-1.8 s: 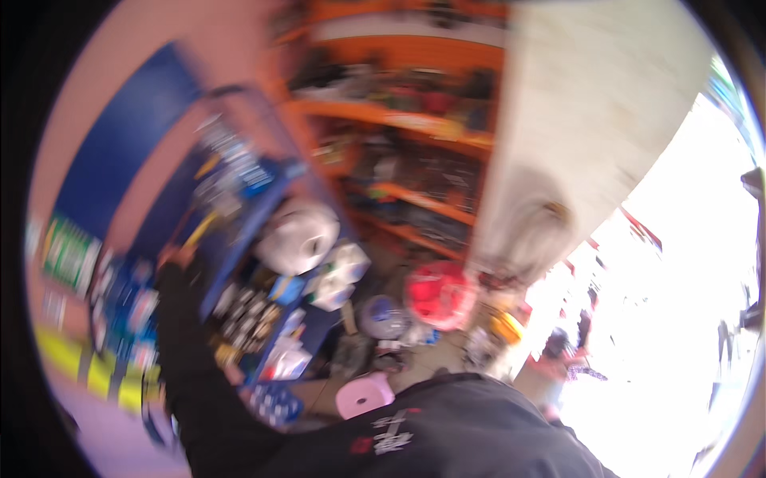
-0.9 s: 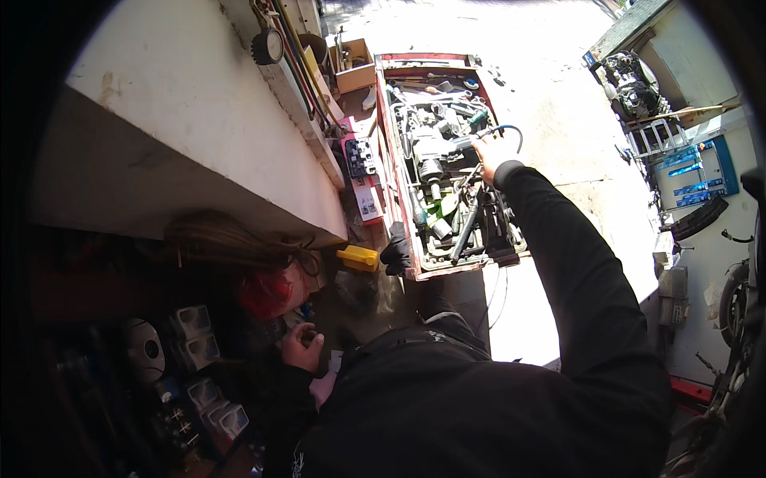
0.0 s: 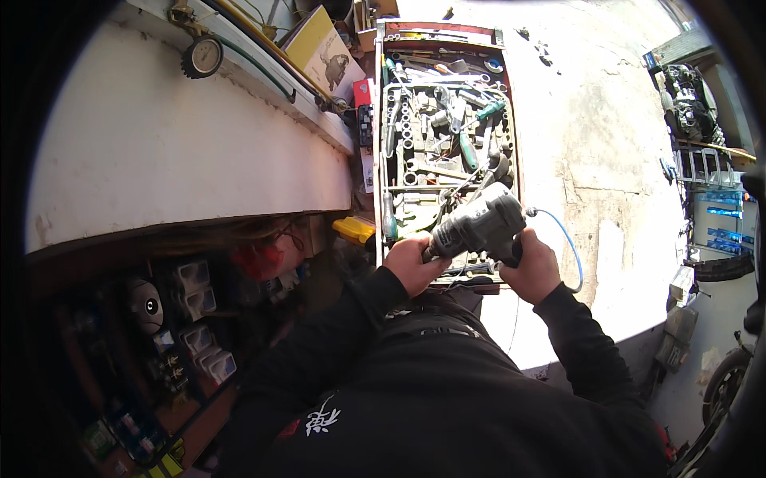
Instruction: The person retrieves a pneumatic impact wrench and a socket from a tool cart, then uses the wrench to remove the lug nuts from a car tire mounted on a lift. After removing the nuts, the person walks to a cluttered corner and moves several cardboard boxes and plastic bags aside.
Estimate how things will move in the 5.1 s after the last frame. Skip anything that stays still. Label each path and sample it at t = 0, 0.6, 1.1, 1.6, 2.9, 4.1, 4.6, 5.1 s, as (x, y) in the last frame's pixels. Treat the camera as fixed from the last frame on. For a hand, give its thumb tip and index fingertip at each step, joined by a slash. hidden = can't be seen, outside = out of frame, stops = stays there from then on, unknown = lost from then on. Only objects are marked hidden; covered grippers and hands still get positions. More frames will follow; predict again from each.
grey pneumatic impact wrench: (481, 225) (527, 292) (517, 300) (509, 296) (508, 329) (505, 302) (572, 336) (641, 333)
dark impact socket: hidden hidden hidden hidden hidden hidden (526, 230) (626, 224)
green plastic tool: (421, 220) (421, 220) (427, 220) hidden hidden (430, 58) (430, 58) hidden
left hand: (448, 267)/(437, 255) (427, 185)/(415, 172) (420, 211)/(425, 201) (442, 226)/(436, 202) (427, 63)/(432, 49) (497, 212)/(500, 205) (529, 229)/(535, 222) (607, 317)/(602, 310)
right hand: (507, 263)/(520, 246) (514, 335)/(529, 329) (506, 343)/(521, 335) (502, 341)/(518, 335) (491, 367)/(508, 363) (487, 343)/(506, 337) (539, 366)/(552, 362) (615, 358)/(625, 356)

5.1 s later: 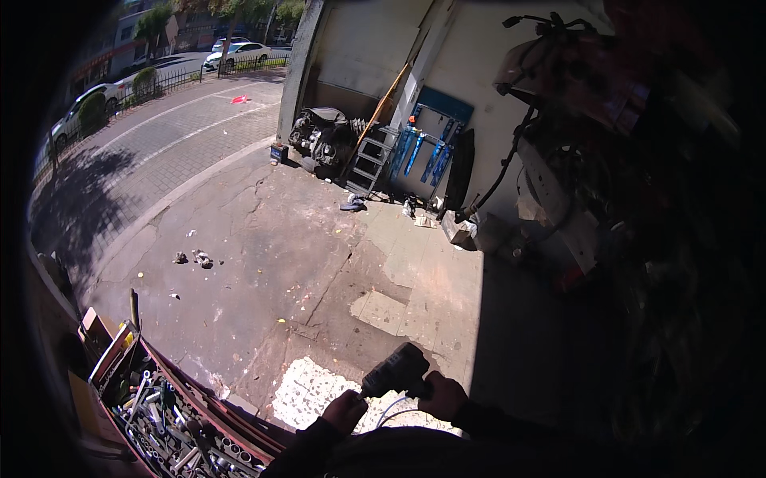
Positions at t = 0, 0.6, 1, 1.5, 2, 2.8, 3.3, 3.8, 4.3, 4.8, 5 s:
grey pneumatic impact wrench: (400, 370) (382, 272) (391, 228) (410, 182) (446, 165) (497, 168) (506, 183) (516, 185) (526, 191) stops
dark impact socket: (285, 351) (339, 247) (368, 199) hidden hidden (513, 163) (521, 188) (532, 191) (535, 196) stops
paper sheet with yellow tape: hidden (531, 208) (531, 208) (531, 208) (531, 208) (531, 208) (539, 213) (542, 233) (544, 235) (532, 230) (528, 231)
left hand: (366, 404)/(361, 403) (347, 268)/(350, 282) (373, 189)/(371, 198) (412, 146)/(411, 150) (461, 154)/(461, 154) (514, 160)/(516, 166) (547, 191)/(554, 192) (559, 212)/(563, 216) (566, 216)/(576, 218) (558, 214)/(566, 223) (558, 215)/(561, 225)
right hand: (419, 403)/(428, 384) (392, 292)/(400, 288) (383, 234)/(387, 231) (413, 179)/(412, 179) (452, 173)/(455, 174) (494, 177)/(496, 179) (507, 183)/(510, 185) (515, 187)/(517, 188) (525, 191)/(526, 190) stops

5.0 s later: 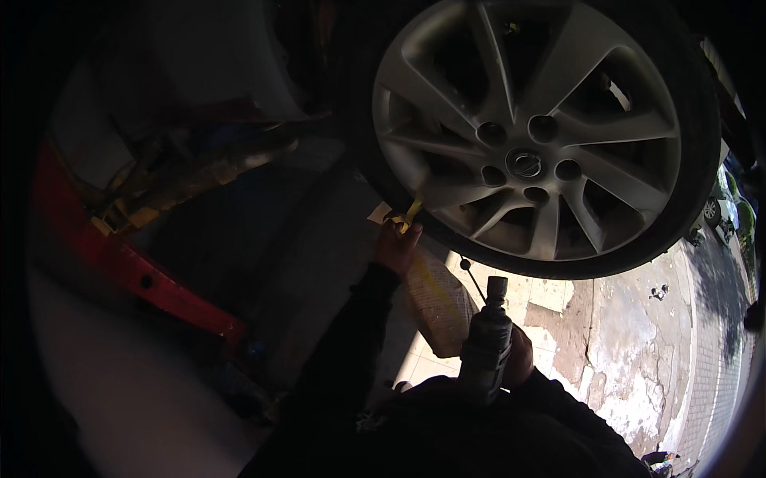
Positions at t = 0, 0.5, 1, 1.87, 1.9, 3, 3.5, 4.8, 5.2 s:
grey pneumatic impact wrench: (485, 353) (488, 357) (487, 351) (495, 355) (495, 354) (518, 333) (502, 321) (525, 307) (499, 247)
dark impact socket: (497, 288) (497, 292) (492, 287) (499, 291) (498, 292) (510, 264) (483, 258) (544, 216) (515, 148)
paper sheet with yellow tape: (436, 299) (422, 292) (389, 328) (451, 284) (451, 284) (388, 336) (250, 435) hidden hidden
left hand: (420, 226)/(404, 220) (414, 225)/(398, 201) (384, 246)/(373, 248) (416, 222)/(408, 213) (414, 223)/(407, 215) (299, 323)/(298, 325) (193, 433)/(190, 444) (520, 221)/(540, 234) (474, 170)/(507, 181)
right hand: (485, 347)/(490, 334) (487, 356)/(502, 345) (494, 341)/(485, 339) (490, 355)/(502, 346) (490, 356)/(501, 345) (508, 320)/(505, 323) (500, 318)/(498, 322) (529, 298)/(498, 293) (471, 265)/(469, 243)

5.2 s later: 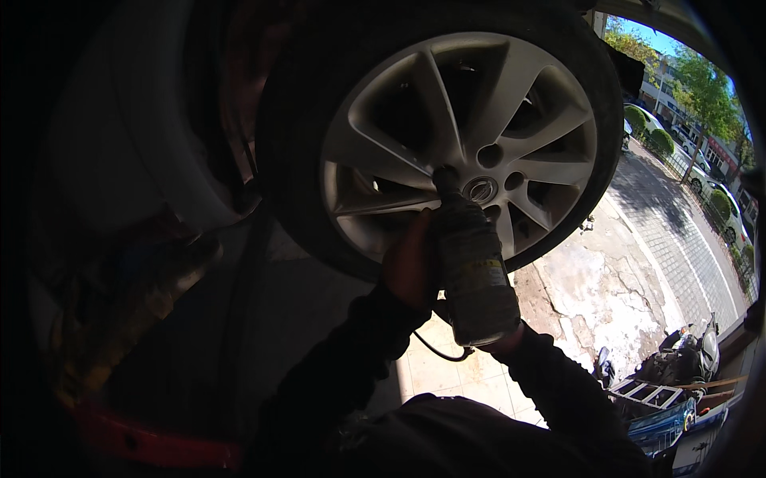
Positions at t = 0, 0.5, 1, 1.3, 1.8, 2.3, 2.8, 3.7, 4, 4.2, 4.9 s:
grey pneumatic impact wrench: (473, 272) (482, 259) (469, 250) (465, 253) (466, 270) (503, 316) (510, 335) (544, 234) (551, 233) (553, 229) (566, 233)
dark impact socket: (446, 180) (447, 181) (443, 181) (439, 183) (441, 185) (444, 262) (456, 296) (526, 178) (529, 177) (530, 178) (539, 180)
metal lug nut: hidden hidden hidden hidden hidden hidden (464, 287) (175, 347) (113, 335) (114, 291) hidden
left hand: (428, 217)/(455, 214) (487, 318)/(455, 202) (504, 311)/(437, 215) (506, 320)/(430, 215) (431, 268)/(429, 213) (436, 235)/(455, 245) (451, 275)/(464, 280) (173, 345)/(173, 340) (117, 332)/(112, 336) (120, 300)/(112, 297) (121, 297)/(120, 304)
right hand: (453, 299)/(439, 282) (410, 292)/(414, 261) (444, 298)/(448, 266) (436, 296)/(439, 265) (449, 294)/(435, 278) (475, 351)/(472, 327) (498, 366)/(491, 341) (525, 253)/(514, 260) (527, 245)/(515, 232) (517, 241)/(508, 232) (536, 236)/(517, 229)

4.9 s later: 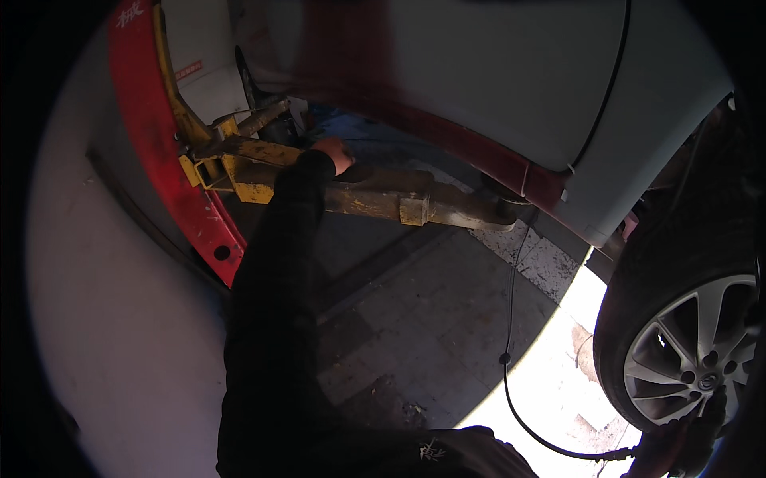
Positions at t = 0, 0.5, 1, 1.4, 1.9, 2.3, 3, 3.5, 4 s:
grey pneumatic impact wrench: (697, 442) (679, 444) (670, 438) (645, 452) (650, 457) outside (632, 445) (608, 464) outside
dark impact socket: (719, 393) (715, 390) (709, 383) (696, 372) (697, 392) (689, 426) (667, 374) (643, 384) hidden
metal lug nut: hidden hidden hidden hidden hidden (669, 399) (348, 162) hidden hidden
left hand: (354, 158)/(344, 161) (552, 355)/(556, 346) (681, 400)/(685, 403) (691, 410)/(695, 407) (704, 379)/(710, 398) (663, 402)/(666, 399) (350, 159)/(339, 169) (493, 259)/(486, 219) outside
right hand: (686, 428)/(684, 412) (664, 429)/(665, 428) (651, 436)/(652, 430) (622, 448)/(632, 440) (634, 454)/(644, 444) (636, 467)/(644, 464) (667, 366)/(673, 355) (630, 412)/(637, 395) outside

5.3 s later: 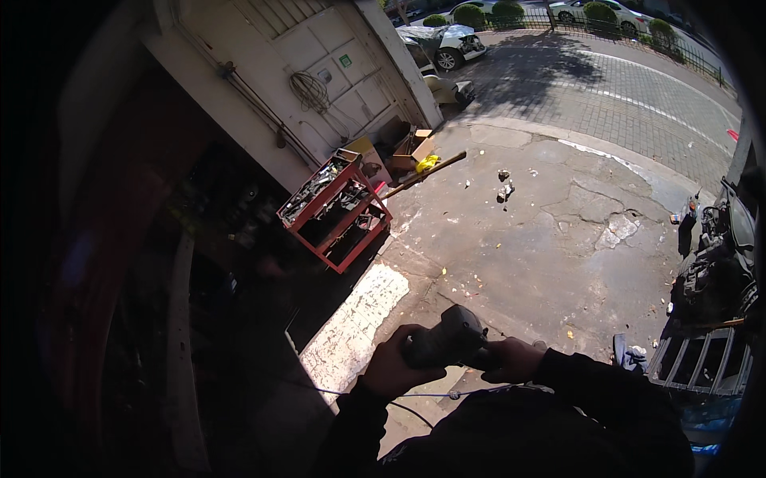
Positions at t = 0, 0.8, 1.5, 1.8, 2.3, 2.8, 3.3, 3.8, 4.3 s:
grey pneumatic impact wrench: (449, 341) (377, 210) (335, 178) (328, 196) (326, 202) stops
red tool cart: (335, 212) (335, 212) (335, 212) (335, 212) (335, 212) (346, 221) (334, 216) (338, 210) (351, 214)
left hand: (441, 373)/(423, 333) (331, 231)/(334, 231) (304, 208)/(309, 209) (299, 211)/(300, 213) (332, 203)/(334, 208) (347, 228)/(349, 232) (416, 222)/(422, 226) (479, 216)/(483, 218) (510, 179)/(517, 181)
right hand: (484, 379)/(488, 364) (377, 204)/(386, 205) (325, 177)/(330, 176) (315, 194)/(317, 196) (325, 192)/(329, 192) (373, 161)/(376, 161) (377, 162)/(374, 164) (387, 187)/(384, 189) (401, 205)/(400, 207)

